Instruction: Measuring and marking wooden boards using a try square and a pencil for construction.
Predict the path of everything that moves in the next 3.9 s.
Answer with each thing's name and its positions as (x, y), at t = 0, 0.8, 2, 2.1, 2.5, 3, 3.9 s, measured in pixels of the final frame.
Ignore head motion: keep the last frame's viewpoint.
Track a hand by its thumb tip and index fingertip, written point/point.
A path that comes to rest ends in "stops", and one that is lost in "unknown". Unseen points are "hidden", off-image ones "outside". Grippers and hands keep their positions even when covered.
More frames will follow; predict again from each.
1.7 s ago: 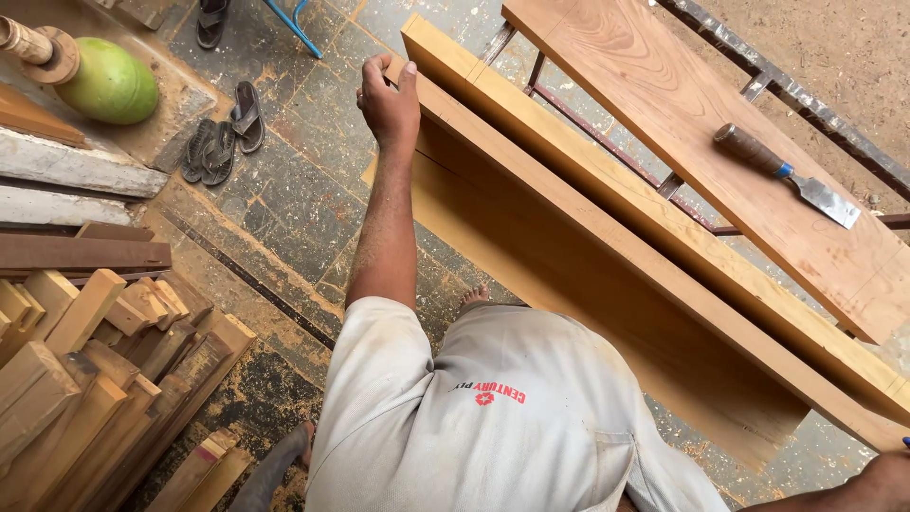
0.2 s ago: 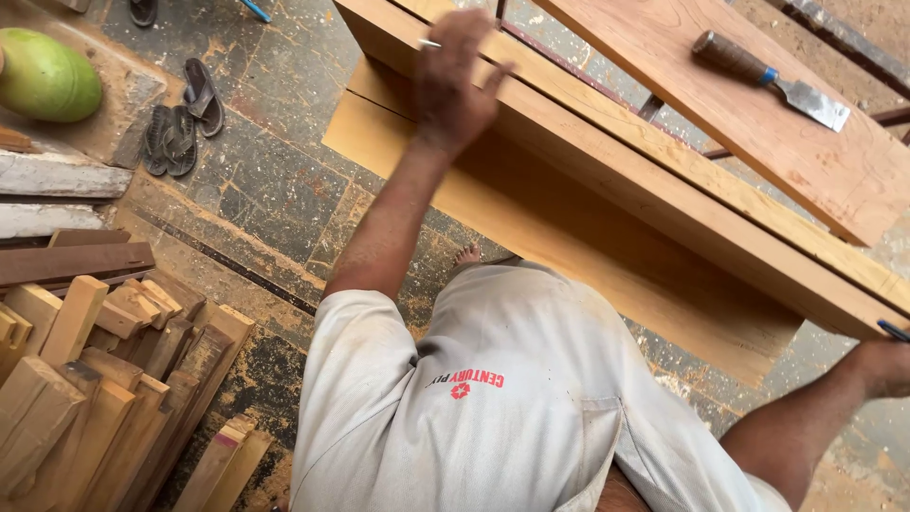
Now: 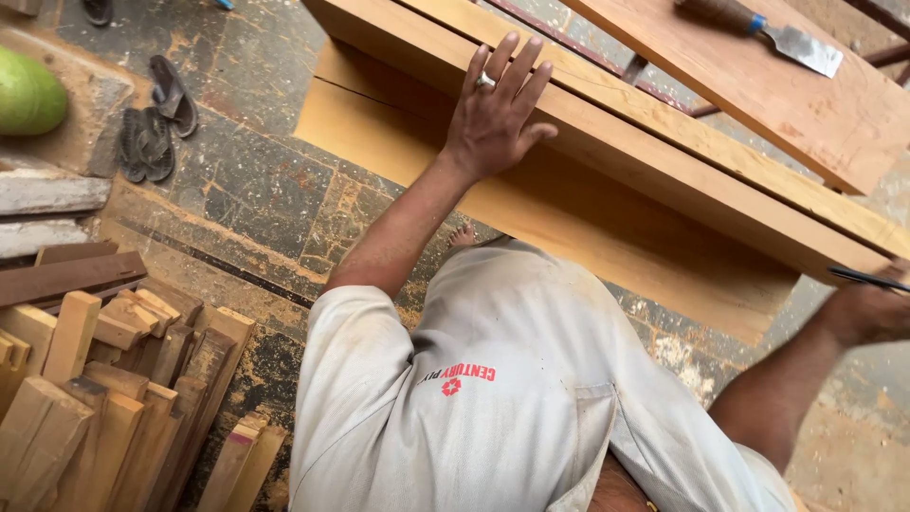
long pale wooden board: (611, 149) (777, 206) (112, 467) stops
black pen with blue end: (869, 285) (748, 282) (282, 285) (208, 330) (98, 392) (25, 458) hidden
left hand: (555, 130)/(541, 66) (491, 145)/(519, 135) (365, 364)/(350, 366) (353, 380)/(343, 384) (306, 375)/(308, 388) (305, 353)/(333, 360) (364, 321)/(379, 328)

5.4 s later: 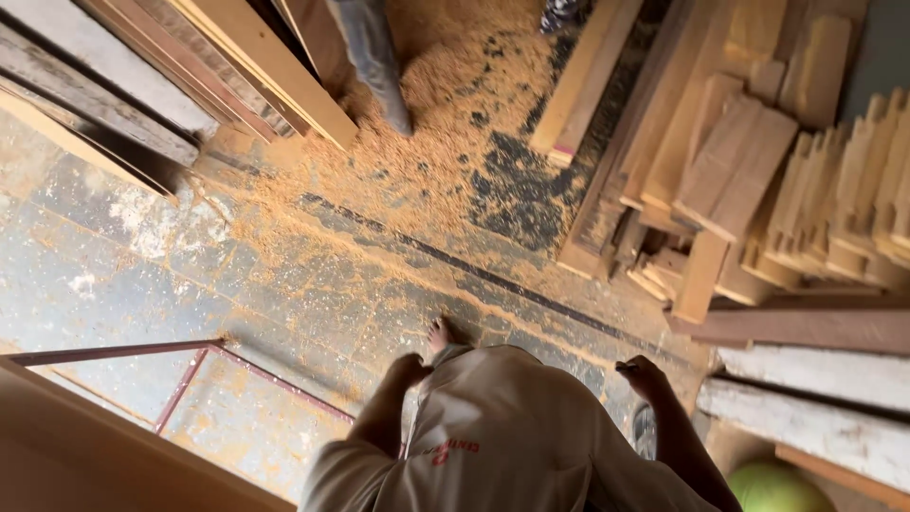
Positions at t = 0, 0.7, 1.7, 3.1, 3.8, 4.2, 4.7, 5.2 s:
black pen with blue end: (626, 367) hidden (593, 229) (423, 437) outside (604, 470) (588, 403) (504, 266)
left hand: (435, 368)/(423, 360) (390, 328)/(379, 326) (499, 394)/(488, 403) outside outside outside (470, 458)/(452, 448) (403, 330)/(396, 325)
right hand: (617, 367)/(628, 369) (549, 303)/(563, 294) (589, 237)/(592, 232) (419, 455)/(430, 439) outside (594, 482)/(603, 474) (584, 406)/(586, 401) (479, 265)/(489, 266)

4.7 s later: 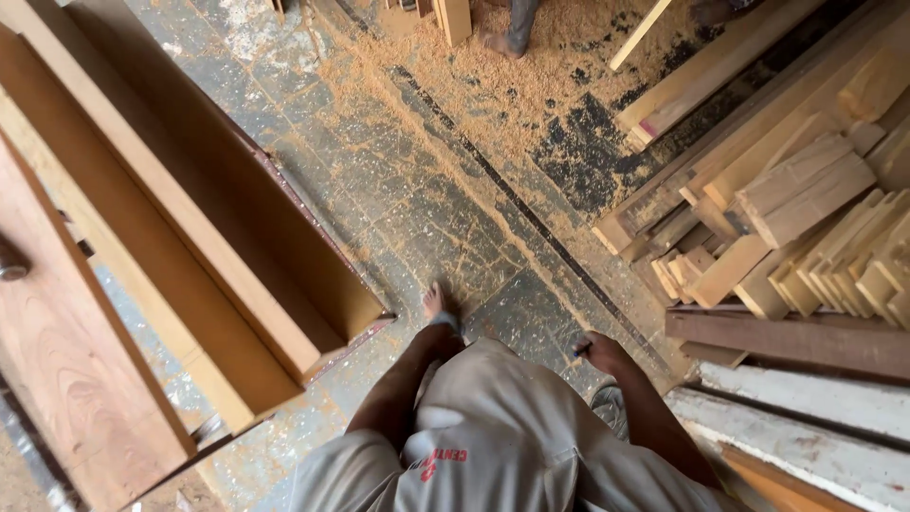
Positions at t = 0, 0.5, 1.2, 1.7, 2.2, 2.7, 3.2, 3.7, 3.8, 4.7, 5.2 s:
long pale wooden board: (164, 178) (164, 178) (164, 178) (164, 178) (164, 178) (164, 178) (194, 148) (193, 149) (195, 147) (195, 131) (208, 142)
black pen with blue end: (583, 348) (588, 165) hidden hidden outside outside outside outside outside outside outside
left hand: (463, 337)/(448, 324) (458, 197)/(449, 195) (406, 155)/(394, 163) (396, 154)/(385, 169) outside outside outside outside outside outside outside
right hand: (579, 349)/(581, 347) (567, 153)/(571, 163) outside unknown

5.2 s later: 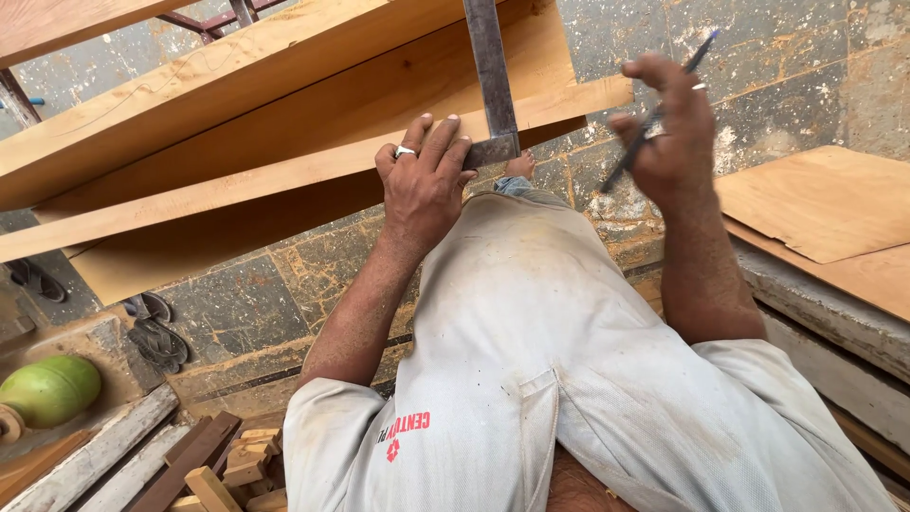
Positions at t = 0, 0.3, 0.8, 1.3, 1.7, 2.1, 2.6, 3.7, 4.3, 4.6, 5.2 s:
long pale wooden board: (306, 178) (303, 184) (306, 185) (311, 182) (313, 182) (315, 181) (317, 183) (306, 183) (244, 222) (251, 233) (59, 288)
black pen with blue end: (658, 112) (614, 130) (582, 158) (574, 148) (612, 129) (607, 131) (604, 133) (608, 142) (512, 148) (349, 214) (176, 241)
metal try square: (495, 85) (496, 88) (498, 93) (497, 94) (499, 94) (508, 90) (507, 92) hidden (287, 144) (207, 200) (58, 206)
left hand: (473, 174)/(464, 143) (473, 179)/(466, 149) (474, 182)/(468, 152) (475, 181)/(468, 152) (476, 183)/(469, 151) (486, 183)/(480, 149) (483, 184)/(478, 152) (485, 173)/(479, 145) (357, 224)/(341, 198) (309, 226)/(293, 211) (34, 280)/(49, 278)
right hand: (611, 109)/(643, 57) (568, 143)/(596, 90) (547, 139)/(549, 131) (545, 137)/(545, 132) (577, 109)/(571, 104) (570, 117)/(568, 107) (566, 120)/(565, 109) (576, 133)/(575, 116) (476, 171)/(479, 131) (339, 233)/(319, 220) (176, 247)/(155, 242)

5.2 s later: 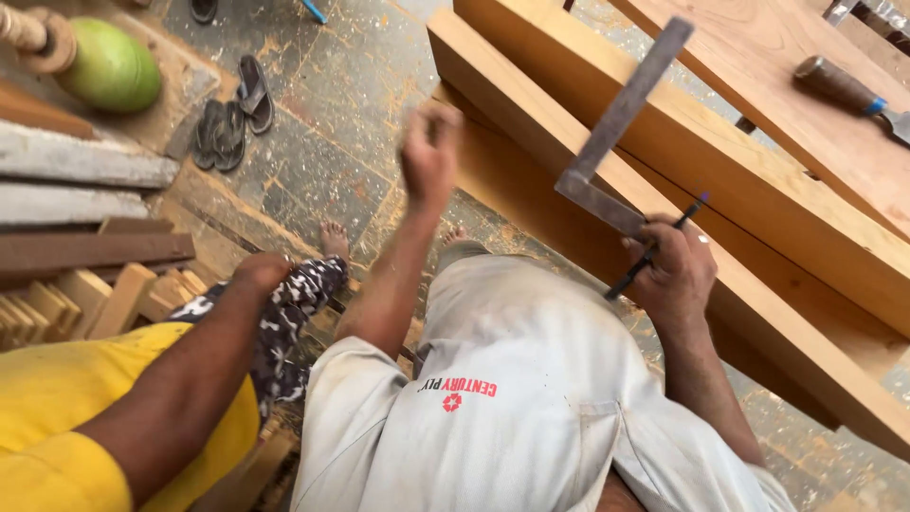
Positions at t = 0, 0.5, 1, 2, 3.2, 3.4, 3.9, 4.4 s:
long pale wooden board: (668, 235) (648, 243) (623, 273) (634, 278) (645, 269) (644, 266) (648, 266) (651, 276)
black pen with blue end: (657, 247) (611, 241) (557, 243) (537, 231) (537, 232) (539, 233) (541, 232) (508, 138)
metal try square: (609, 131) (573, 119) (492, 139) (480, 127) (467, 142) stops
left hand: (463, 114)/(460, 117) (415, 20)/(426, 44) (431, 127)/(406, 100) (510, 219)/(504, 200) (510, 238)/(496, 207) (511, 239)/(495, 206) (509, 236)/(495, 207) (499, 218)/(498, 209)
right hand: (628, 239)/(648, 234) (586, 227)/(600, 224) (527, 237)/(542, 227) (504, 229)/(522, 214) (500, 238)/(521, 219) (502, 238)/(523, 221) (499, 242)/(526, 220) (475, 148)/(486, 146)

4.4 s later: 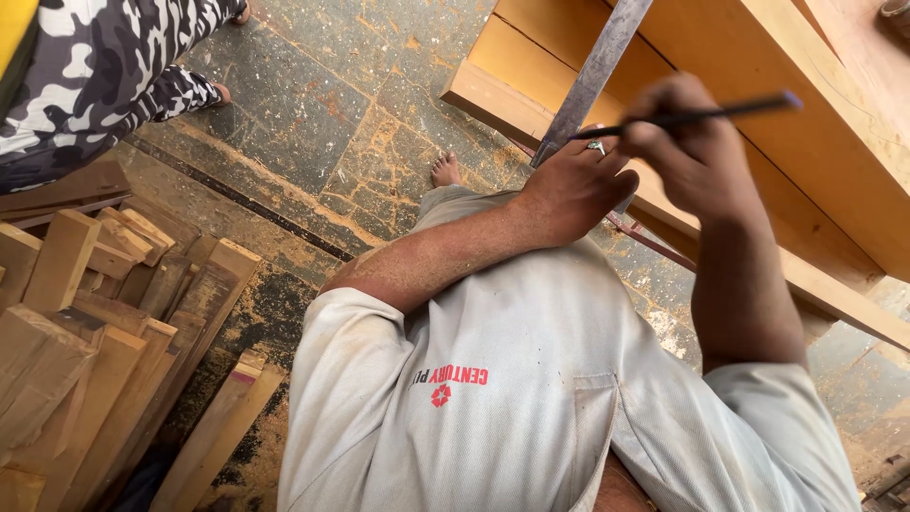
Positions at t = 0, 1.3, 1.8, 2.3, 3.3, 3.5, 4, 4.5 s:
long pale wooden board: (682, 225) (684, 217) (681, 212) (673, 203) (675, 232) (675, 232) (636, 214) (644, 177)
black pen with blue end: (685, 117) (652, 107) (620, 88) (587, 57) (759, 241) (743, 260) (824, 284) (868, 252)
metal try square: (583, 92) (568, 87) (570, 81) (549, 123) (736, 242) (741, 261) (795, 276) (833, 247)
left hand: (615, 194)/(614, 183) (599, 184)/(597, 177) (601, 182)/(604, 175) (602, 184)/(607, 174) (728, 254)/(756, 217) (753, 235)/(762, 202) (650, 222)/(694, 172) (671, 144)/(699, 124)
right hand: (637, 125)/(644, 120) (593, 113)/(619, 112) (569, 108)/(586, 101) (544, 96)/(556, 89) (671, 270)/(720, 221) (719, 258)/(732, 257) (795, 283)/(818, 291) (860, 250)/(856, 256)

